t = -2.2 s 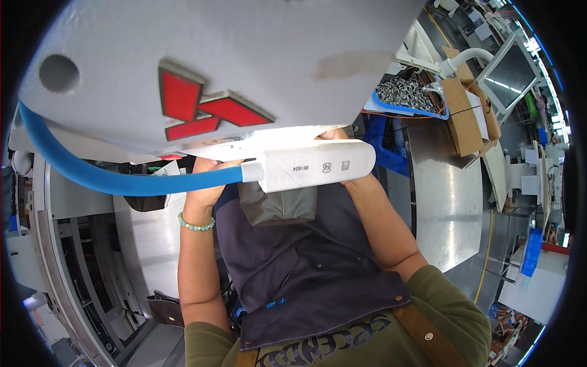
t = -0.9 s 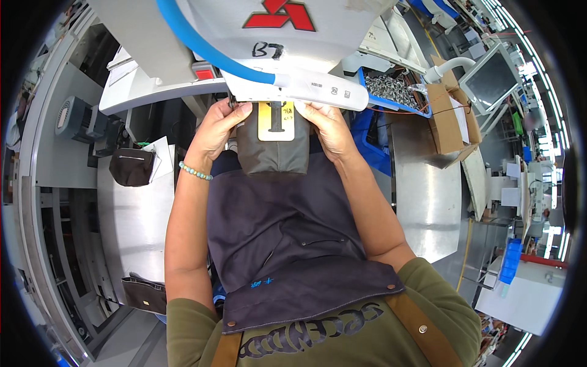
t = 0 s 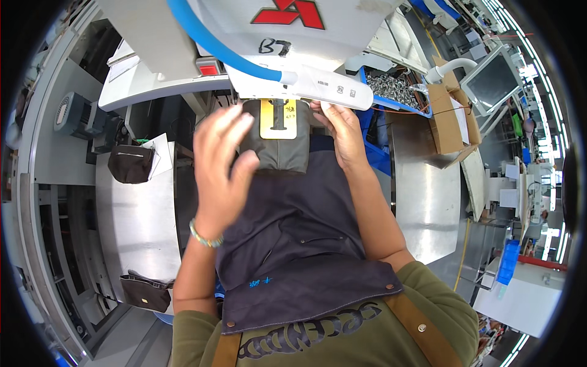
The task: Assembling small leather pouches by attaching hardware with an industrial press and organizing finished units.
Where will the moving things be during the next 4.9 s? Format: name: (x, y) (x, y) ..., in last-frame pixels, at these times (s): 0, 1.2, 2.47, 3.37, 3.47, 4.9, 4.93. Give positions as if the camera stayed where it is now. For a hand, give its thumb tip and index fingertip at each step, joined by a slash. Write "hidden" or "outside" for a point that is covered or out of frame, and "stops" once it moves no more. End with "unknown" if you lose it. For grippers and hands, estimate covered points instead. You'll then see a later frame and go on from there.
dark zippered pouch: (277, 145) (283, 158) (309, 113) (298, 113) (298, 121) (292, 152) (292, 151)
left hand: (264, 154)/(250, 122) (281, 153)/(272, 134) (275, 158)/(252, 140) (243, 116)/(222, 108) (238, 124)/(221, 118) (297, 153)/(286, 121) (298, 152)/(287, 120)
right hand: (323, 105)/(314, 98) (317, 118)/(308, 119) (380, 162)/(354, 128) (402, 175)/(358, 137) (390, 189)/(359, 171) (320, 133)/(311, 120) (319, 129)/(311, 116)

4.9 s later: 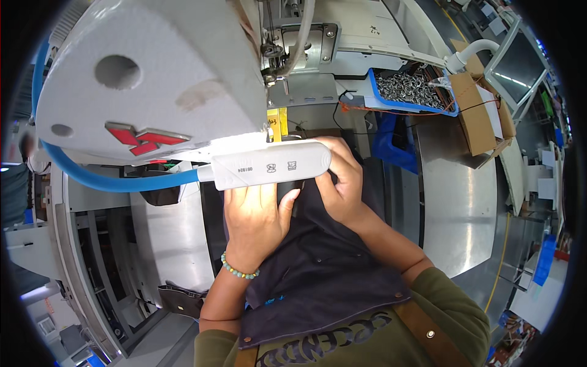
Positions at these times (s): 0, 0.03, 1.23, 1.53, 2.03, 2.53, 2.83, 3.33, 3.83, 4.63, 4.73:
dark zippered pouch: (292, 188) (291, 187) (281, 194) (281, 192) (292, 202) (295, 202) (268, 191) (268, 187) (267, 188) (275, 181) (276, 181)
left hand: (293, 192)/(276, 162) (293, 191)/(276, 161) (272, 193)/(244, 156) (270, 192)/(245, 156) (285, 196)/(263, 175) (282, 189)/(267, 167) (237, 197)/(235, 175) (248, 220)/(243, 200) (256, 206)/(227, 178) (263, 188)/(240, 153) (259, 185)/(238, 153)
right hand: (317, 168)/(303, 157) (316, 163)/(303, 151) (294, 140)/(287, 147) (294, 140)/(287, 146) (297, 137)/(295, 142) (297, 135)/(294, 146) (300, 122)/(301, 115) (270, 136)/(267, 118) (299, 144)/(302, 128) (299, 120)/(286, 123) (301, 120)/(289, 127)

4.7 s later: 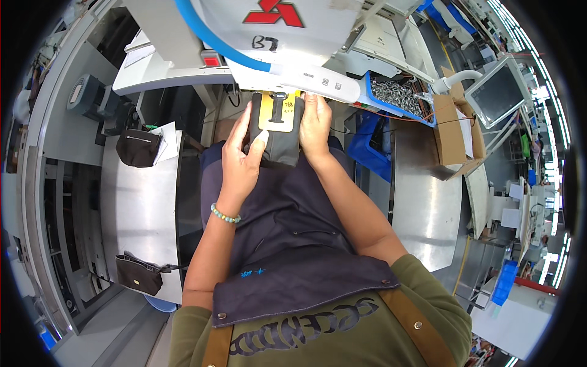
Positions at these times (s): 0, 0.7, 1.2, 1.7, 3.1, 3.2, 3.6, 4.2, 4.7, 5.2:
dark zippered pouch: (278, 138) (271, 138) (285, 145) (279, 141) (295, 128) (296, 127) (295, 126) (296, 125) (293, 127) (292, 139)
left hand: (265, 135)/(250, 105) (240, 135)/(236, 120) (270, 151)/(272, 132) (289, 153)/(278, 115) (293, 142)/(289, 111) stops
right hand: (311, 91)/(296, 97) (306, 79)/(304, 63) (288, 106)/(286, 94) (289, 132)/(279, 109) (282, 91)/(282, 94) (284, 91)/(282, 94) (286, 76)/(278, 82) (274, 80)/(276, 94) (285, 100)/(287, 93) (289, 102)/(285, 92)

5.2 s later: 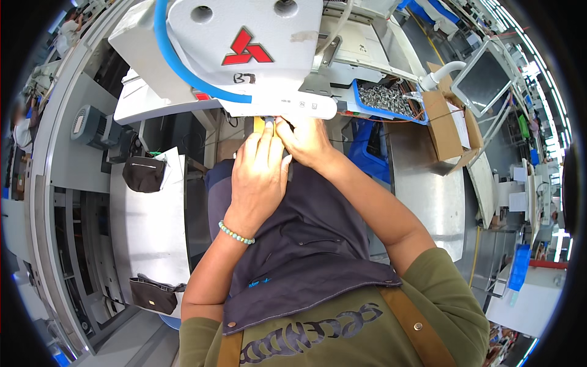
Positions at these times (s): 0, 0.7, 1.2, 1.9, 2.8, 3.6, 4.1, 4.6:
dark zippered pouch: (285, 156) (285, 154) (249, 133) (262, 142) (276, 155) (271, 153) (272, 152) (259, 150)
left hand: (284, 158)/(277, 132) (284, 159)/(276, 131) (284, 164)/(278, 139) (219, 152)/(222, 142) (254, 140)/(265, 126) (268, 166)/(279, 148) (269, 165)/(278, 148) (290, 176)/(295, 155)
right hand: (278, 121)/(274, 111) (277, 120)/(271, 110) (280, 121)/(273, 111) (271, 101)/(281, 94) (328, 59)/(312, 20) (290, 121)/(271, 113) (287, 125)/(280, 128) (288, 124)/(277, 123)

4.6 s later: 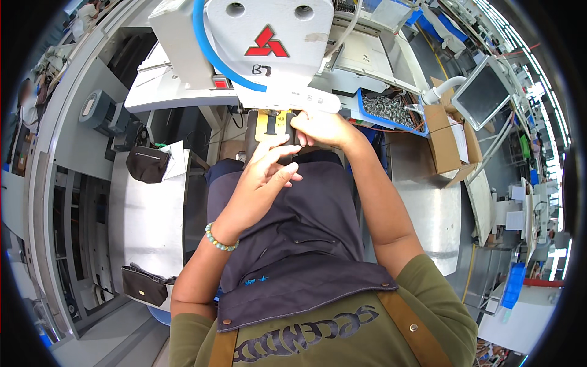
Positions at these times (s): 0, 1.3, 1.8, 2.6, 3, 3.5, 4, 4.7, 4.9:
dark zippered pouch: (266, 143) (272, 138) (274, 150) (259, 201) (265, 194) (251, 196) stops
thread burner tool with orange cord: hidden hidden hidden (339, 111) (346, 121) (371, 135) (459, 129) (442, 134) (382, 152)
left hand: (294, 168)/(300, 150) (301, 173)/(296, 158) (252, 113)/(252, 110) (239, 177)/(224, 190) (252, 184)/(237, 156) (237, 162)/(238, 157) (239, 160)/(236, 159) (248, 162)/(249, 159) (244, 162)/(244, 160)
right hand: (296, 123)/(284, 121) (300, 115)/(292, 118) (293, 123)/(291, 120) (300, 148)/(296, 148) (311, 106)/(304, 96) (374, 129)/(367, 122) (464, 129)/(466, 128) (444, 130)/(438, 132) (385, 142)/(380, 145)

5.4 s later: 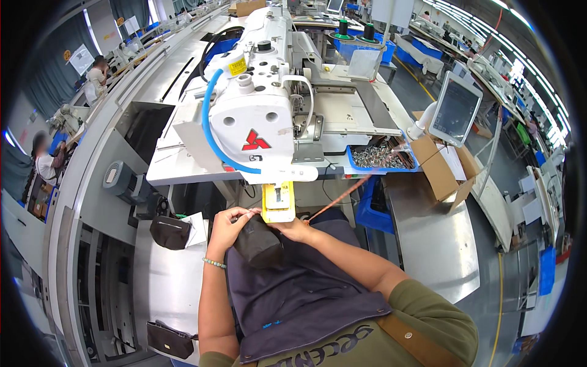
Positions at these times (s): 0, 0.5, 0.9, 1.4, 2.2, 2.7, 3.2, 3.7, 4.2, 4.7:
dark zippered pouch: (259, 242) (260, 248) (265, 251) (268, 256) (286, 260) (293, 271) (290, 266) (289, 262) (289, 268) (283, 259)
thread burner tool with orange cord: (301, 222) (299, 227) (298, 228) (342, 184) (335, 175) stops
left hand: (250, 216)/(251, 215) (250, 223)/(250, 223) (251, 227)/(251, 228) (248, 260)/(246, 256) (266, 256)/(265, 250) (275, 259)/(274, 248) (272, 253)/(269, 241) (271, 252)/(267, 240) (270, 256)/(267, 243) (263, 253)/(258, 243)
right hand: (264, 221)/(256, 211) (257, 221)/(249, 217) (253, 220)/(246, 218) (313, 182)/(310, 177) (283, 251)/(272, 238) (283, 237)/(288, 252) (284, 260)/(282, 240) (296, 235)/(299, 234) (281, 246)/(276, 244) (277, 252)/(279, 242)

